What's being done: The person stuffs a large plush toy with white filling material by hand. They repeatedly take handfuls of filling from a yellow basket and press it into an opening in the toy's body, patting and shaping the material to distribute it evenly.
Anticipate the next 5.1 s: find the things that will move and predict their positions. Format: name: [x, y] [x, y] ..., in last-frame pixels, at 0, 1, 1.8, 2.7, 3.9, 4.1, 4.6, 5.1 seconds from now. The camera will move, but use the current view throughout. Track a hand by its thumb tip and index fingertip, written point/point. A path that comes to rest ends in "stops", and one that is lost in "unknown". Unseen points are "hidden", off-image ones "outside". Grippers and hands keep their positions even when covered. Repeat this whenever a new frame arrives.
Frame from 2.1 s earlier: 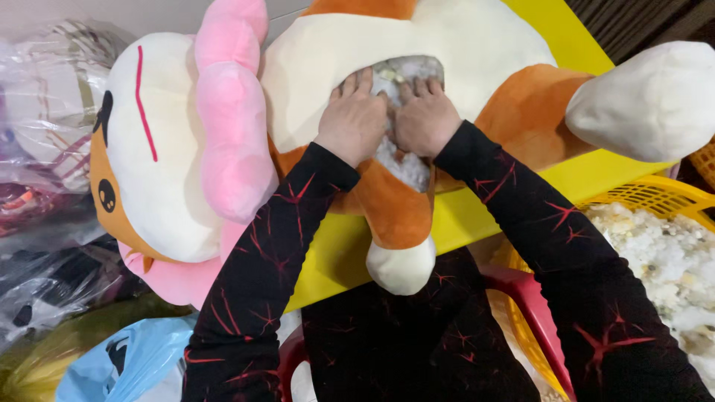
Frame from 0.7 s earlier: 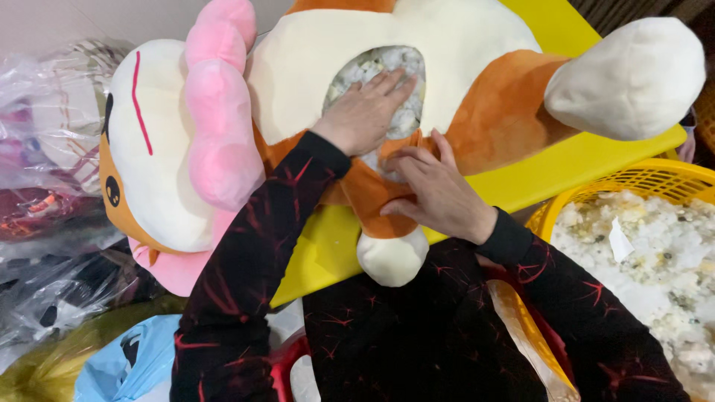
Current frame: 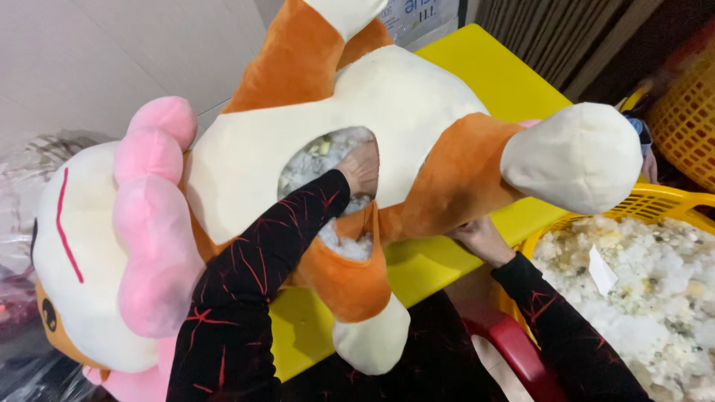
large orange and cream plush toy with pink mane: [290, 190] [281, 176] [277, 169] [272, 165] [264, 178] stops
handful of white filling: hidden hidden hidden hidden hidden hidden [590, 334] [619, 304]
left hand: [394, 175]/[396, 165] [265, 187]/[259, 149] [297, 167]/[293, 146] [292, 167]/[294, 159] [500, 285]/[513, 249] [587, 327]/[601, 303] [604, 341]/[616, 321] [624, 345]/[639, 300]
right hand: [443, 230]/[446, 206] [303, 168]/[293, 139] [327, 165]/[331, 150] [314, 152]/[314, 138] [588, 298]/[574, 264] [614, 354]/[612, 325] [588, 336]/[594, 320] [619, 329]/[616, 291]

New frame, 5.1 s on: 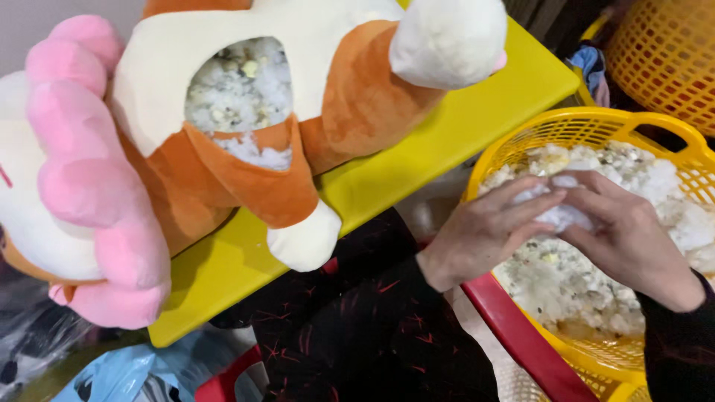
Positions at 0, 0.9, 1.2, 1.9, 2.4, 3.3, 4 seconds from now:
handful of white filling: [550, 205] [261, 80] [262, 77] [257, 81] [288, 81] [270, 91] [270, 91]
left hand: [546, 237]/[561, 194] [257, 123]/[255, 122] [251, 114]/[255, 110] [250, 113]/[253, 110] [269, 92]/[277, 90] [521, 248]/[532, 233] [569, 288]/[580, 211]
right hand: [548, 228]/[548, 193] [277, 107]/[278, 101] [281, 92]/[287, 93] [281, 69]/[286, 46] [323, 154]/[303, 123] [481, 259]/[483, 236] [594, 261]/[593, 250]

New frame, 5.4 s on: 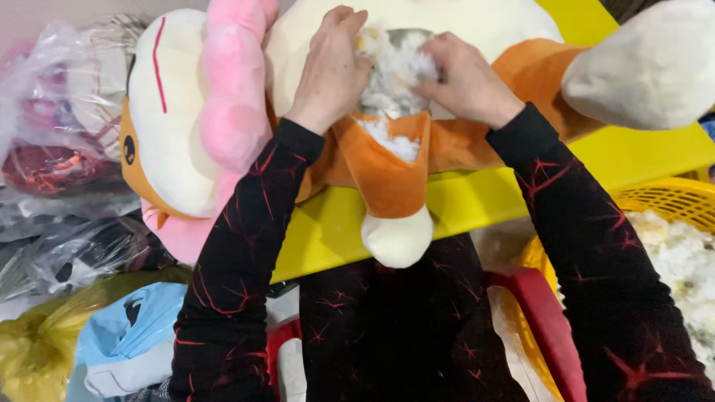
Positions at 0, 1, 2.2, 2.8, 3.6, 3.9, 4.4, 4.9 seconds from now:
handful of white filling: [397, 63] [420, 75] [368, 70] [368, 70] [368, 70] [368, 70] hidden hidden
handful of white filling: hidden hidden [580, 364] [630, 344] [630, 301] [643, 274] [389, 53] [365, 55]
left hand: [364, 49]/outside [374, 88]/[381, 69] [631, 329]/[664, 324] [662, 352]/[673, 327] [643, 301]/[623, 296] [653, 268]/[638, 253] [360, 60]/[348, 31] [346, 67]/[338, 31]
right hand: [421, 80]/[417, 48] [434, 92]/[429, 61] [576, 385]/[602, 340] [660, 353]/[680, 373] [693, 388]/outside [657, 305]/[704, 249] [425, 48]/[422, 32] [399, 68]/[382, 32]

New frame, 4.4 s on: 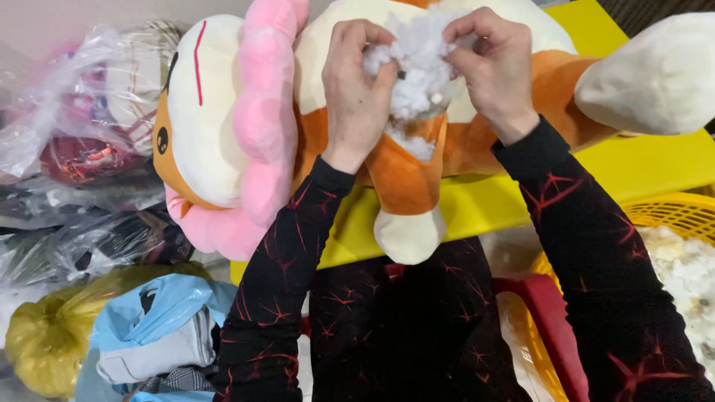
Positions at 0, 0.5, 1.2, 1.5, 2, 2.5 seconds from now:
handful of white filling: [417, 61] [392, 63] [430, 73] [421, 68] [407, 72] [411, 56]
left hand: [392, 67]/[383, 39] [374, 73]/[370, 40] [409, 92]/[395, 54] [401, 103]/[409, 76] [402, 100]/[390, 63] [385, 88]/[403, 65]
right hand: [449, 58]/[448, 44] [424, 75]/[410, 42] [454, 72]/[463, 36] [434, 104]/[429, 81] [438, 76]/[431, 66] [453, 103]/[426, 73]

